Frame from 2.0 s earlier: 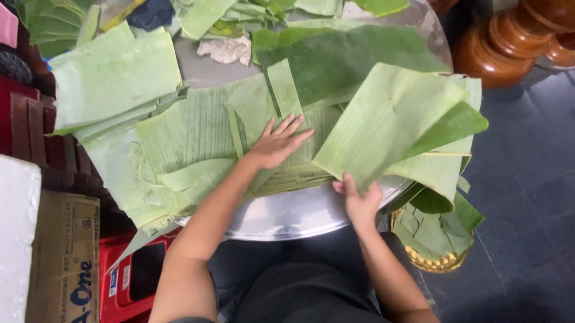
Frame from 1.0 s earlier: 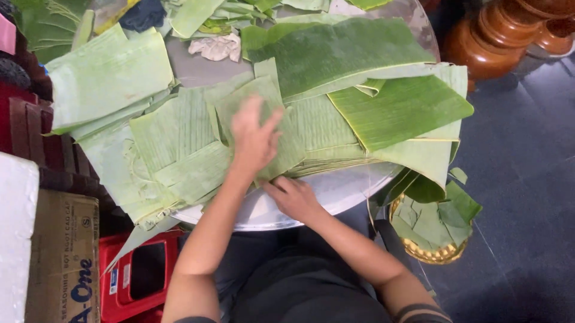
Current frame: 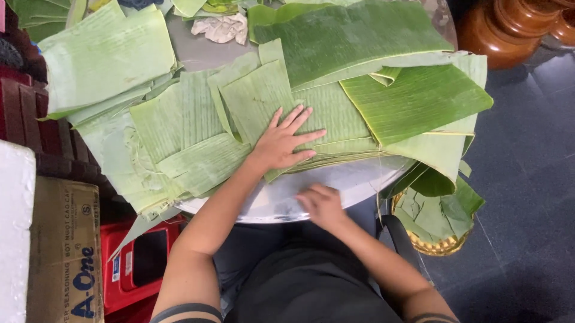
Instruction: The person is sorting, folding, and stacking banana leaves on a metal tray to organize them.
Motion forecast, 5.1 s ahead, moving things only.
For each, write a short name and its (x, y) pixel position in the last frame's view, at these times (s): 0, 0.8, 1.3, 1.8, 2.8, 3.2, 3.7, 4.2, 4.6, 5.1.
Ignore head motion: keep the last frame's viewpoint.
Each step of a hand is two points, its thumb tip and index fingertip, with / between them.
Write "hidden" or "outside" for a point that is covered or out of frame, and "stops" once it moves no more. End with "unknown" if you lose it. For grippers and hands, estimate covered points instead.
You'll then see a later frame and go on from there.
large dark green banana leaf with pale underside: (355, 41) (355, 41) (355, 41) (355, 41) (389, 63) (388, 111) (401, 96) stops
pale rectangular banana leaf piece: (259, 106) (267, 112) (291, 152) outside (302, 8) stops
square banana leaf piece with a slit: (244, 65) (244, 65) (244, 65) (244, 65) (244, 65) (244, 65) (244, 65) (217, 89) (210, 53) (377, 96)
small ragged pale banana leaf piece: (199, 163) (199, 163) (199, 163) (199, 163) (199, 163) (204, 164) (222, 169) (214, 168) (222, 160) (244, 155)
left hand: (316, 153)/(326, 133) (285, 163)/(291, 153) (307, 221)/(308, 214) (268, 212)/(269, 205) (244, 157)/(239, 138) (237, 148)/(240, 136) (236, 149)/(243, 139) (206, 150)/(212, 139) (242, 153)/(215, 125) (246, 153)/(234, 124)
right hand: (298, 195)/(302, 199) (424, 243)/(435, 231) (311, 172)/(306, 161) (331, 7)/(343, 2) (447, 62)/(438, 57) (409, 147)/(398, 130) (315, 115)/(312, 106) (244, 141)/(227, 128) (239, 79)/(225, 75) (399, 101)/(397, 99)

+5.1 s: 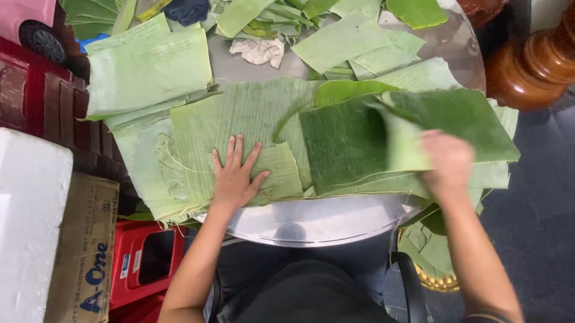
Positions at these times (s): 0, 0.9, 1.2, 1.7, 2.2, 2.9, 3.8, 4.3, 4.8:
square banana leaf piece with a slit: (406, 139) (379, 129) (379, 129) (379, 129) (379, 129) (379, 129) (379, 129) (388, 126) (239, 137)
small ragged pale banana leaf piece: (265, 173) (257, 164) (264, 165) (259, 140) (264, 105) (349, 58) stops
narrow banana leaf strip: (286, 121) (276, 120) (315, 104) (437, 187) (434, 212) hidden hidden hidden hidden
left hand: (268, 171)/(259, 142) (253, 150)/(257, 144) (261, 150)/(263, 145) (231, 129)/(237, 124) (232, 101)/(229, 86) (332, 59)/(315, 47) (351, 114)/(340, 94) (276, 136)/(275, 125) (240, 145)/(244, 133)
right hand: (426, 143)/(423, 141) (278, 141)/(280, 144) (315, 115)/(310, 116) (449, 233)/(440, 237) (450, 260)/(442, 254) (428, 295)/(429, 303) (334, 159)/(333, 159) (333, 147)/(332, 145) (241, 199)/(242, 197)

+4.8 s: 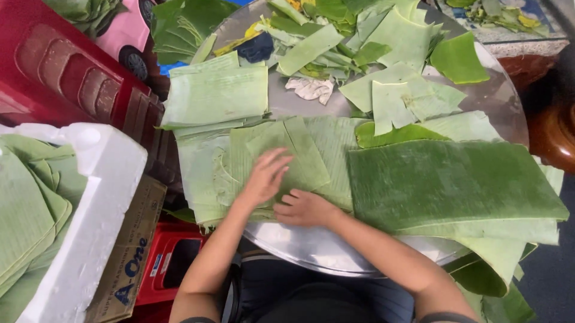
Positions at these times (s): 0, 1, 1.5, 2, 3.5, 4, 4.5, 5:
large dark green banana leaf with pale underside: (454, 184) (454, 184) (454, 184) (454, 184) (454, 184) (454, 184) (449, 185) (437, 171)
square banana leaf piece with a slit: (289, 160) (294, 152) (294, 152) (294, 152) (341, 101) (395, 97) stops
left hand: (288, 166)/(294, 157) (317, 189)/(329, 179) (320, 202)/(336, 189) (320, 206)/(336, 195) (339, 126)/(357, 111) (420, 163)/(420, 132) (371, 228)/(379, 205) (370, 222)/(373, 205)
right hand: (279, 216)/(280, 215) (295, 219)/(290, 215) (278, 227)/(279, 227) (311, 224)/(307, 224) outside outside (490, 202)/(499, 219) (502, 188)/(535, 188)

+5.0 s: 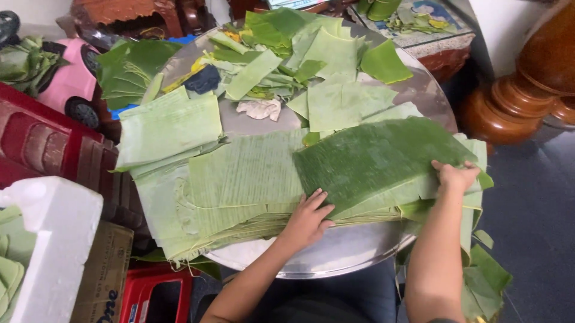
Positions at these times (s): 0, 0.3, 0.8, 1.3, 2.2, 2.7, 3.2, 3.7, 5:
large dark green banana leaf with pale underside: (382, 163) (405, 134) (340, 161) (344, 163) (345, 166) (381, 192) (392, 186) (425, 188) (347, 172)
small gray-green banana leaf piece: hidden hidden hidden hidden (216, 176) (216, 176) (214, 174) (160, 143) (328, 104)
left hand: (333, 223)/(334, 207) (349, 213)/(366, 191) (314, 266)/(323, 258) (271, 216)/(263, 190) (245, 170)/(242, 158) (241, 166)/(233, 153) (251, 198)/(244, 175) (146, 186)/(148, 163) (238, 181)/(241, 170)
right hand: (439, 167)/(464, 162) (447, 109)/(464, 104) (272, 213)/(261, 211) (348, 199)/(354, 200) (375, 195)/(374, 206) (429, 258)/(424, 272) (447, 209)/(443, 209) (493, 203)/(485, 184) (368, 184)/(377, 172)

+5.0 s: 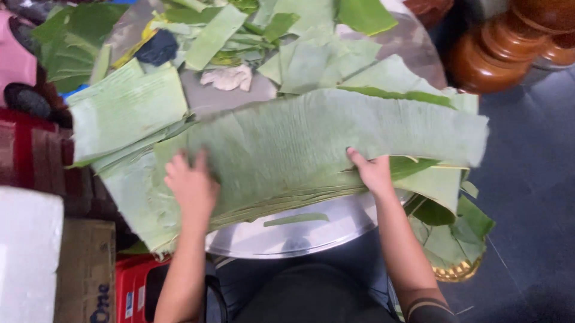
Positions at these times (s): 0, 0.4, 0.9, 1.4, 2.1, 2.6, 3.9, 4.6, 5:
large dark green banana leaf with pale underside: (328, 144) (322, 137) (347, 141) (360, 137) stops
square gray-green banana leaf piece: hidden hidden (230, 162) (257, 164) (247, 140) (249, 144) (252, 139) (249, 136) (235, 114)
left hand: (210, 165)/(213, 152) (268, 201)/(288, 175) (265, 187)/(280, 167) (272, 168)/(284, 150) (285, 175)/(301, 164) (288, 184)/(310, 167) (283, 159)/(292, 144) (267, 154)/(284, 149) (283, 162)/(294, 152)
right hand: (352, 152)/(361, 139) (320, 165)/(330, 151) (324, 174)/(334, 156) (281, 224)/(279, 222) (240, 224)/(244, 227) (349, 242)/(349, 241) (404, 274)/(416, 281) (291, 172)/(289, 167) (287, 173)/(285, 172)

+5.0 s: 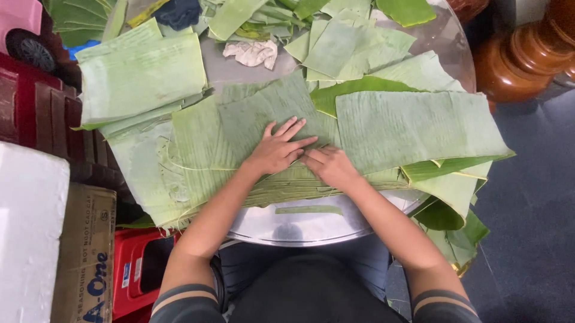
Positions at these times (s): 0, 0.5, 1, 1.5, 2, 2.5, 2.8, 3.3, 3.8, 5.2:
large dark green banana leaf with pale underside: (418, 128) (418, 128) (444, 149) (412, 139) (346, 121) (344, 114) (343, 112) (353, 114) (341, 107) (335, 99)
left hand: (302, 150)/(314, 140) (315, 141)/(315, 131) (356, 140)/(347, 108) (313, 96)/(322, 62) (270, 149)/(273, 130) (298, 181)/(315, 167) (297, 167)/(310, 153) (334, 165)/(346, 147) (337, 165)/(354, 147) (322, 136)/(325, 128)
right hand: (306, 161)/(304, 160) (322, 221)/(316, 222) (358, 233)/(349, 238) (323, 208)/(318, 208) (280, 220)/(279, 207) (292, 259)/(306, 268) (308, 226)/(308, 220) (252, 197)/(255, 199) (257, 198)/(255, 201) (334, 113)/(335, 124)

